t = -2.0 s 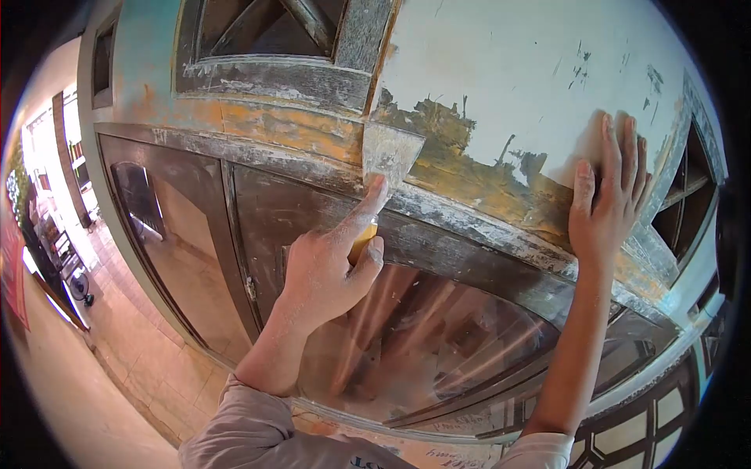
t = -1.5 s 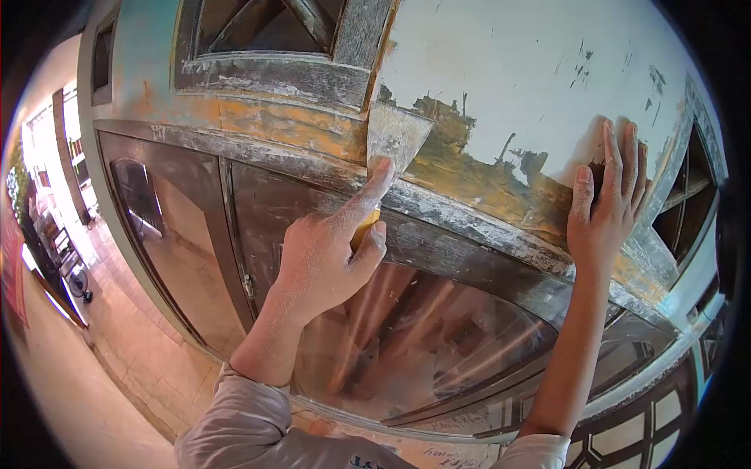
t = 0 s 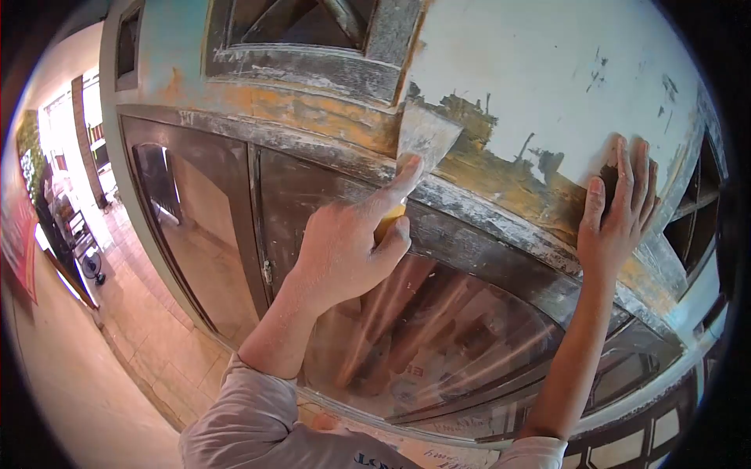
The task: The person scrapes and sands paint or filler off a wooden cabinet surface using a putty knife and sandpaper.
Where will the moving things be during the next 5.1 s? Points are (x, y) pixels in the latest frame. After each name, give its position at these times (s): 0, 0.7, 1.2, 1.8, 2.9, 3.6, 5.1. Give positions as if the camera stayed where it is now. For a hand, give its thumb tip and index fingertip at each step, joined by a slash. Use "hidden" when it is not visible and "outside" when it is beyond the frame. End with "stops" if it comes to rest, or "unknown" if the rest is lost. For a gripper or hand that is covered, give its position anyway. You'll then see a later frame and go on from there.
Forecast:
putty knife with yellow handle: (410, 175) (413, 178) (415, 165) (420, 177) (436, 171) (427, 157) (428, 158)
left hand: (396, 229)/(411, 160) (398, 235)/(412, 163) (397, 229)/(408, 161) (410, 238)/(415, 167) (424, 232)/(432, 155) (418, 220)/(424, 149) (415, 222)/(420, 158)
right hand: (595, 173)/(617, 138) (597, 176)/(620, 143) (594, 180)/(616, 147) (601, 197)/(620, 160) (601, 199)/(620, 163) unknown

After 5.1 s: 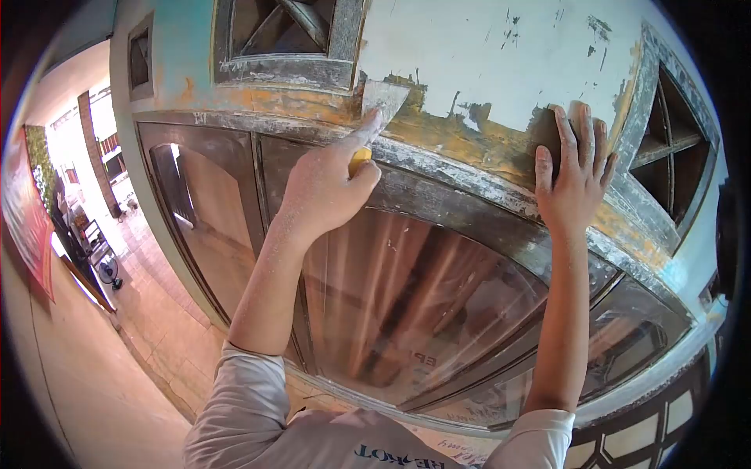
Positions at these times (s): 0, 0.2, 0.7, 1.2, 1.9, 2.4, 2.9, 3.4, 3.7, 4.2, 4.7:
putty knife with yellow handle: (373, 122) (382, 143) (393, 145) (405, 153) (412, 150) (413, 147) (417, 156) (420, 160) (442, 195) (471, 204) (493, 191)
left hand: (367, 168)/(371, 124) (372, 190)/(376, 143) (388, 195)/(393, 137) (398, 203)/(400, 145) (401, 200)/(404, 148) (399, 197)/(409, 149) (407, 204)/(413, 155) (414, 210)/(413, 149) (439, 237)/(431, 171) (462, 234)/(466, 174) (378, 74)/(386, 36)

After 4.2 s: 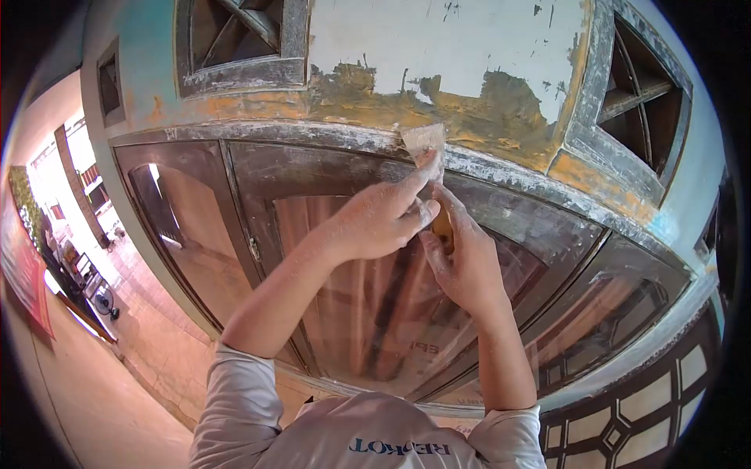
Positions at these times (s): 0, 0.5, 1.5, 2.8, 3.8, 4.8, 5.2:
putty knife with yellow handle: (434, 176) (456, 161) (448, 160) (424, 151) (450, 163) (453, 148) (493, 167)
left hand: (429, 206)/(426, 148) (329, 66)/(331, 28) (329, 67)/(333, 31) (330, 65)/(333, 29) (371, 45)/(391, 10) (370, 40)/(383, 6) (365, 42)/(382, 7)
right hand: (425, 237)/(443, 183) (468, 210)/(470, 180) (462, 204)/(464, 174) (406, 181)/(399, 173) (438, 192)/(433, 173) (444, 173)/(440, 157) (480, 198)/(479, 175)

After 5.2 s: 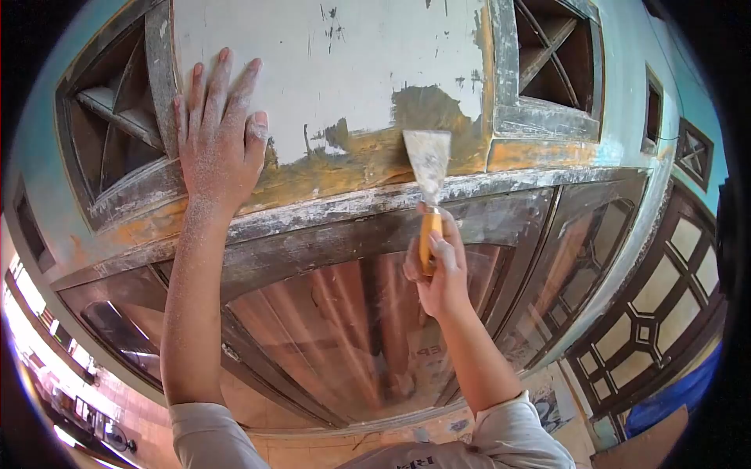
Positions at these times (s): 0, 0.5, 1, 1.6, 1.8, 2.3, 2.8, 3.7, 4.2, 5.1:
putty knife with yellow handle: (431, 190) (468, 183) (463, 183) (473, 123) (463, 142) (472, 111) (470, 47) (441, 193) (431, 157) (469, 220)
left hand: (249, 110)/(255, 61) (326, 74)/(336, 18) unknown
right hand: (430, 230)/(418, 204) (476, 226)/(463, 215) (473, 219)/(460, 214) (485, 164)/(471, 152) (468, 193)/(455, 153) (479, 156)/(474, 119) (471, 88)/(473, 57) (435, 234)/(441, 195) (429, 209)/(434, 166) (463, 260)/(475, 222)

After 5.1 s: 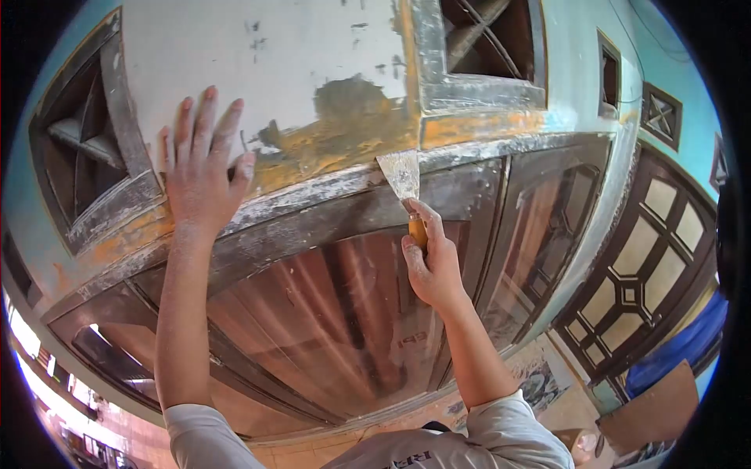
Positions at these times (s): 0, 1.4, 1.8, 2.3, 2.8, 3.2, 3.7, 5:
putty knife with yellow handle: (410, 198) (501, 162) (520, 161) (541, 163) (544, 150) (544, 150) (553, 146) (564, 139)
left hand: (235, 152)/(238, 100) (368, 97)/(385, 51) (453, 121)/(461, 70) (473, 119)/(477, 71) (471, 119)/(475, 74) (470, 118)/(476, 73) (464, 116)/(475, 74) (477, 136)/(502, 104)
right hand: (408, 238)/(416, 199) (499, 196)/(501, 161) (520, 191)/(519, 161) (542, 183)/(539, 156) (544, 161)/(541, 148) (545, 163)/(540, 150) (553, 161)/(552, 144) (563, 146)/(564, 130)

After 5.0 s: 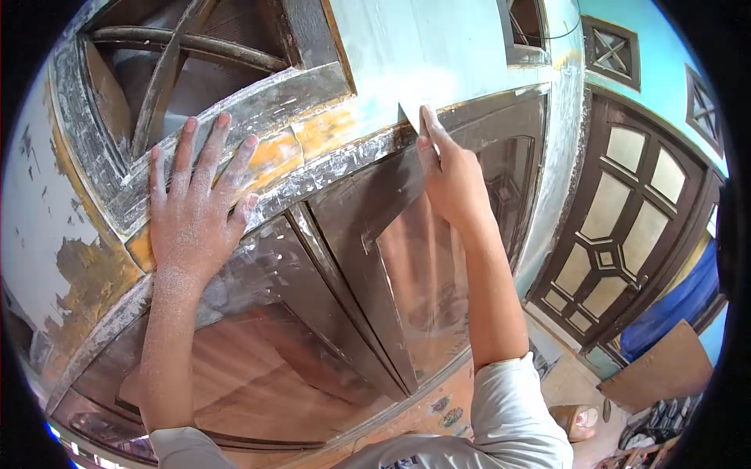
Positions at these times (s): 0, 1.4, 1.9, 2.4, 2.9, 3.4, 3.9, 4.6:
putty knife with yellow handle: (425, 125) (388, 125) (457, 114) (446, 120) (388, 125) (328, 165) (199, 239) (130, 254)
left hand: (235, 198)/(247, 136) (244, 200)/(248, 142) (118, 280)/(92, 245) (123, 273)/(94, 240) (124, 271)/(94, 236) (126, 273)/(96, 237) (122, 284)/(98, 249) (48, 270)/(24, 246)
right hand: (423, 139)/(427, 109) (391, 142)/(385, 103) (454, 125)/(447, 97) (445, 132)/(439, 105) (386, 140)/(380, 113) (332, 181)/(316, 150) (211, 245)/(179, 230) (146, 265)/(114, 244)

